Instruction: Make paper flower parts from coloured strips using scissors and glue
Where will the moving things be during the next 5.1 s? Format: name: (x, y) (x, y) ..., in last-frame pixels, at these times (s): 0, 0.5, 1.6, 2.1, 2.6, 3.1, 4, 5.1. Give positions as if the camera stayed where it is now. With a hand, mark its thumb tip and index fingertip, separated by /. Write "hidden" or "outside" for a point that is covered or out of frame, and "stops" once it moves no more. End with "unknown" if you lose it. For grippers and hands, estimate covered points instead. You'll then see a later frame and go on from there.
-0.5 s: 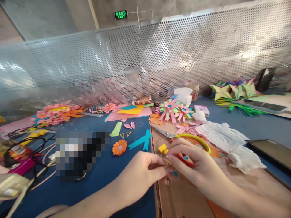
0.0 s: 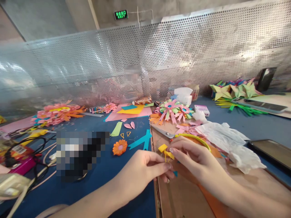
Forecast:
small yellow paper triangle: (167, 157) (166, 156) (166, 142) (117, 137) (114, 142) stops
left hand: (171, 165)/(175, 171) (170, 162)/(175, 170) (173, 172)/(176, 160) (173, 197)/(179, 196) (173, 199)/(179, 193) (172, 200)/(180, 191) (173, 198)/(180, 193) (170, 199)/(178, 187)
right hand: (172, 149)/(168, 156) (170, 150)/(168, 156) (168, 135)/(170, 143) (114, 128)/(118, 131) (111, 137)/(115, 136) (119, 135)/(123, 136) (132, 138)/(134, 135) unknown

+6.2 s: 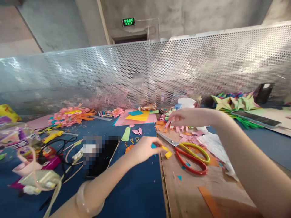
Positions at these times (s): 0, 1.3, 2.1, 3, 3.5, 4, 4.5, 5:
yellow paper loop: (165, 148) (135, 131) (134, 131) (128, 137) (124, 146) (123, 148) (123, 148) hidden
yellow paper loop: (168, 155) (168, 155) (168, 155) (168, 155) (149, 145) (139, 135) (139, 131) (137, 128)
left hand: (166, 150)/(165, 148) (134, 127)/(135, 132) (133, 126)/(135, 133) (133, 132)/(132, 136) (126, 143)/(126, 142) (134, 136)/(135, 134) (136, 132)/(136, 129) (134, 126)/(138, 129)
right hand: (170, 124)/(169, 123) (142, 133)/(139, 135) (143, 134)/(139, 135) (168, 162)/(169, 154) (151, 149)/(149, 146) (140, 138)/(140, 138) (140, 136)/(140, 131) (144, 132)/(141, 132)

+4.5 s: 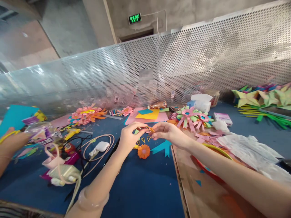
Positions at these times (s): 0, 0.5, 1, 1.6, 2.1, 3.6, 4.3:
yellow paper loop: (151, 130) (148, 127) (149, 131) (149, 132) (150, 134) (150, 132) (132, 150)
left hand: (148, 131)/(148, 128) (146, 125)/(151, 127) (146, 128)/(151, 128) (149, 131)/(152, 131) (150, 132)/(152, 133) (146, 125)/(150, 131) (132, 121)/(135, 127)
right hand: (153, 135)/(153, 130) (157, 131)/(154, 130) (156, 133)/(153, 131) (157, 136)/(152, 137) (157, 138)/(152, 139) (157, 136)/(154, 139) (136, 152)/(138, 154)

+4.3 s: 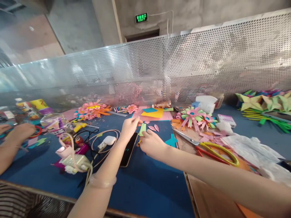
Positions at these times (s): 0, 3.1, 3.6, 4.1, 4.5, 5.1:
light green paper strip: hidden hidden (122, 85) (143, 85) (128, 92) (130, 111)
yellow hot glue gun: (79, 127) hidden (132, 103) (146, 104) (159, 112) (161, 130)
right hand: (143, 146)/(144, 148) (164, 129)/(165, 135) (137, 116)/(138, 116) (133, 102)/(133, 102) (149, 114)/(148, 113) (153, 133)/(154, 137)

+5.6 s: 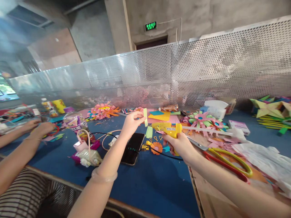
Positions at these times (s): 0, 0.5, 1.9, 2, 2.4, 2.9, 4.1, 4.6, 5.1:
light green paper strip: (145, 117) (148, 118) (147, 119) (148, 119) (147, 119) (147, 119) (127, 93) (150, 92) (158, 120)
yellow hot glue gun: (168, 129) (168, 129) (168, 131) (168, 131) (168, 131) (168, 131) hidden hidden (117, 121)
left hand: (147, 118)/(145, 117) (148, 119)/(149, 116) (149, 120)/(149, 118) (148, 120)/(148, 118) (148, 120)/(148, 118) (147, 120)/(148, 118) (132, 94)/(129, 93) (154, 96)/(152, 94) (160, 123)/(159, 119)

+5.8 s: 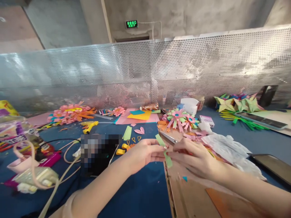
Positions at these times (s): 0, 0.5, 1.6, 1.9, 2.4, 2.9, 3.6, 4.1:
light green paper strip: (164, 150) (168, 153) (171, 151) stops
left hand: (167, 148)/(166, 147) (171, 148)/(174, 142) (169, 151)/(174, 144) (169, 152)/(176, 145) (168, 153)/(177, 146) (174, 159)/(177, 148) (174, 158)/(179, 151) (174, 157)/(178, 150)
right hand: (177, 157)/(167, 155) (178, 164)/(173, 164) (175, 156)/(177, 162) stops

